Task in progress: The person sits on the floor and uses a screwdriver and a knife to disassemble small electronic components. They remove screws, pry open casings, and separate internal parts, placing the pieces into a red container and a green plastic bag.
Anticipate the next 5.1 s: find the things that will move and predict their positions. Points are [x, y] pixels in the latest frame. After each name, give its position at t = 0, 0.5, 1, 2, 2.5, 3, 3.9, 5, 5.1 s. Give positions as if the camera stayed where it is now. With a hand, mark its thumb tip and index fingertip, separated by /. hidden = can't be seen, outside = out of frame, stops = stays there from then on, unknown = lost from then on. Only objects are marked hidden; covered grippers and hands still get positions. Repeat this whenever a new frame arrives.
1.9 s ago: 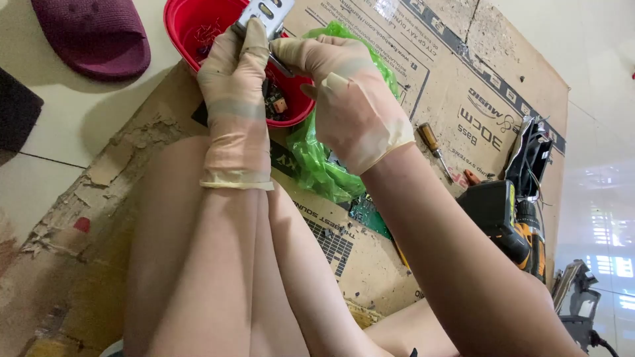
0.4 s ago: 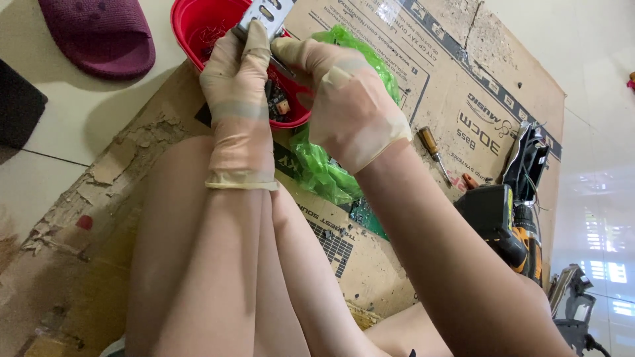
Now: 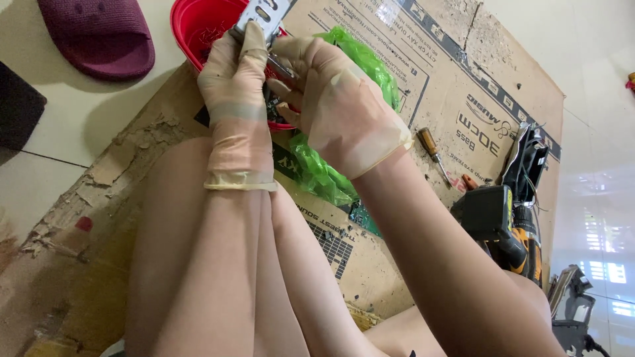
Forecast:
slotted metal heat sink bracket: [263, 20] [258, 21] [268, 27] [271, 34] [270, 32] [284, 36] [275, 33] stops
left hand: [254, 31]/[261, 23] [253, 33]/[249, 27] [261, 38]/[265, 26] [271, 43]/[270, 35] [267, 42]/[263, 29] [286, 48]/[279, 41] [275, 42]/[268, 37] [269, 40]/[262, 34] [269, 40]/[263, 34]
right hand: [294, 52]/[273, 49] [289, 42]/[284, 46] [288, 46]/[286, 51] [297, 55]/[293, 49] [298, 58]/[290, 57] [300, 65]/[301, 63] [299, 54]/[291, 60] [297, 55]/[288, 52] [297, 55]/[290, 52]

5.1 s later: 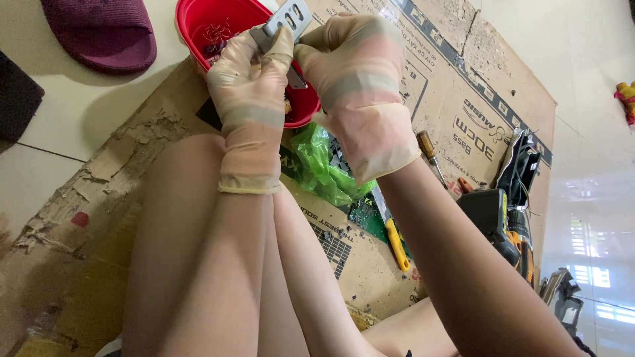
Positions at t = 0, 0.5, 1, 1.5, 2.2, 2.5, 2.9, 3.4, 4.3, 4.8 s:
left hand: [279, 36]/[272, 29] [291, 43]/[283, 34] [289, 38]/[281, 32] [288, 38]/[279, 29] [288, 38]/[279, 28] [289, 37]/[281, 28] [292, 36]/[284, 28] [288, 37]/[281, 27] [288, 34]/[281, 27] [300, 40]/[293, 31]
right hand: [308, 53]/[301, 49] [310, 57]/[300, 61] [301, 52]/[300, 51] [295, 46]/[300, 49] [304, 52]/[305, 53] [307, 47]/[308, 53] [304, 50]/[309, 50] [300, 50]/[309, 47] [306, 51]/[307, 46] [316, 62]/[314, 63]

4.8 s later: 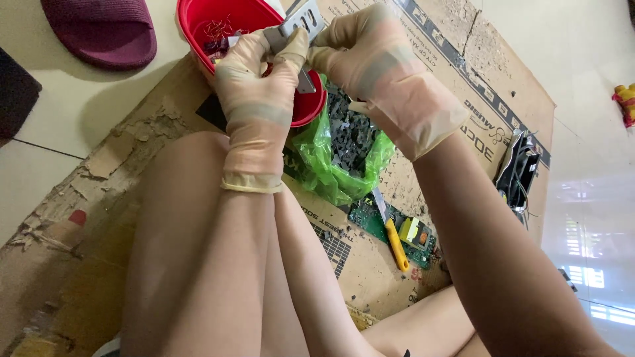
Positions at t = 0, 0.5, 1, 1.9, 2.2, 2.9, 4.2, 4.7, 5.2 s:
slotted metal heat sink bracket: [298, 29] [301, 28] [300, 26] [300, 28] [298, 29] [301, 34] [396, 204] [409, 300] [408, 303]
left hand: [302, 39]/[295, 30] [304, 38]/[298, 33] [305, 38]/[299, 30] [305, 41]/[296, 34] [302, 41]/[294, 33] [308, 45]/[300, 40] [375, 185]/[389, 196] [396, 275]/[388, 289] [400, 286]/[391, 305]
right hand: [318, 62]/[316, 62] [318, 59]/[318, 62] [314, 55]/[318, 56] [315, 59]/[317, 55] [313, 57]/[316, 55] [315, 68]/[314, 71] [450, 258]/[429, 254] [442, 298]/[437, 304] [427, 293]/[422, 302]

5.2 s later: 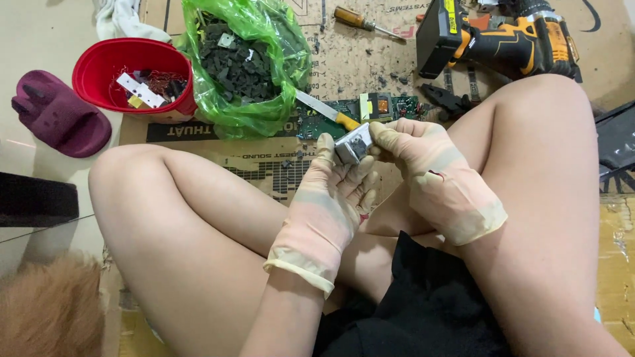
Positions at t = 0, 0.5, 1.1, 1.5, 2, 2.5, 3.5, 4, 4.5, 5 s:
slotted metal heat sink bracket: [353, 145] [354, 143] [352, 144] [338, 171] [311, 163] [313, 166] [315, 175] stops
orange-handled screwdriver: [367, 24] [367, 24] [367, 24] [367, 24] [367, 24] [349, 8] [376, 172] [363, 182] [354, 178] [343, 178]
left hand: [319, 135]/[350, 156] [321, 137]/[355, 150] [325, 141]/[325, 152] [351, 170]/[340, 136] [312, 159]/[306, 159] [315, 178]/[302, 171] [317, 176]/[307, 171] stops
right hand: [364, 126]/[371, 137] [364, 132]/[377, 142] [367, 127]/[371, 135] [342, 152]/[348, 150] [356, 35]/[352, 30] [346, 10]/[345, 8] [383, 180]/[378, 165] [365, 186]/[365, 182] [352, 181]/[356, 176] [337, 181]/[347, 184]

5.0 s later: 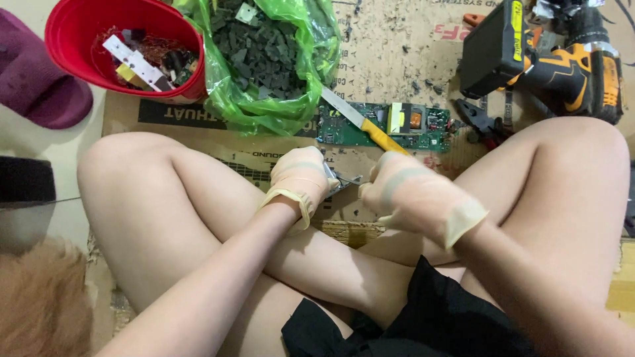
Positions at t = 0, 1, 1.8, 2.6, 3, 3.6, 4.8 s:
slotted metal heat sink bracket: [333, 178] [333, 178] [328, 180] [335, 179] [341, 180] [367, 163] [340, 203]
orange-handled screwdriver: [365, 185] [389, 199] [365, 194] [380, 194] [388, 189] [411, 146] [452, 135]
small black transistor with grey covering: hidden hidden hidden [352, 173] [354, 164] hidden [352, 145]
left hand: [333, 178]/[326, 167] [333, 182]/[324, 171] [335, 184]/[326, 174] [343, 184]/[338, 174] [344, 184]/[343, 172] [342, 173]/[347, 161] [341, 144]/[342, 138]
right hand: [364, 194]/[370, 193] [400, 207]/[400, 225] [373, 194]/[374, 209] [381, 200]/[387, 198] [384, 197]/[386, 191] [407, 155]/[409, 141] [360, 147]/[361, 147]

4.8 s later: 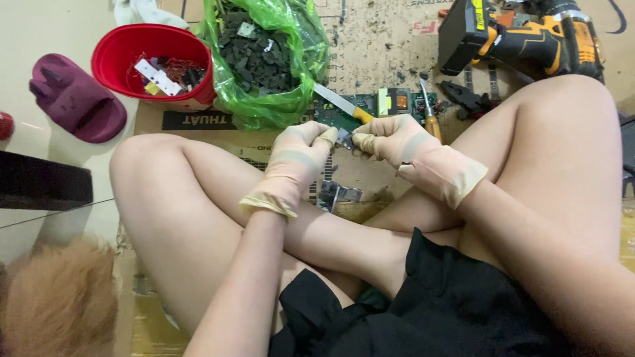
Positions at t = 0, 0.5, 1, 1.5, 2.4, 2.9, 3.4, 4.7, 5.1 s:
small black transistor with grey covering: [344, 139] [346, 132] [341, 131] [328, 123] [341, 125] [348, 138] [347, 138] [339, 142] [342, 156]
small grey insulating pad: hidden hidden hidden hidden [337, 121] [346, 131] [323, 110] hidden hidden
left hand: [332, 137]/[335, 134] [343, 138]/[337, 131] [340, 141]/[333, 136] [326, 133]/[324, 132] [337, 132]/[336, 130] [336, 132]/[341, 132] [316, 114]/[314, 114] [331, 141]/[334, 136] [324, 147]/[333, 144]
right hand: [353, 141]/[354, 142] [352, 125]/[358, 140] [348, 126]/[355, 145] [348, 139]/[343, 120] [340, 131]/[348, 128] [351, 138]/[351, 146] [349, 135]/[345, 139] [341, 149]/[348, 153] [337, 144]/[344, 152]

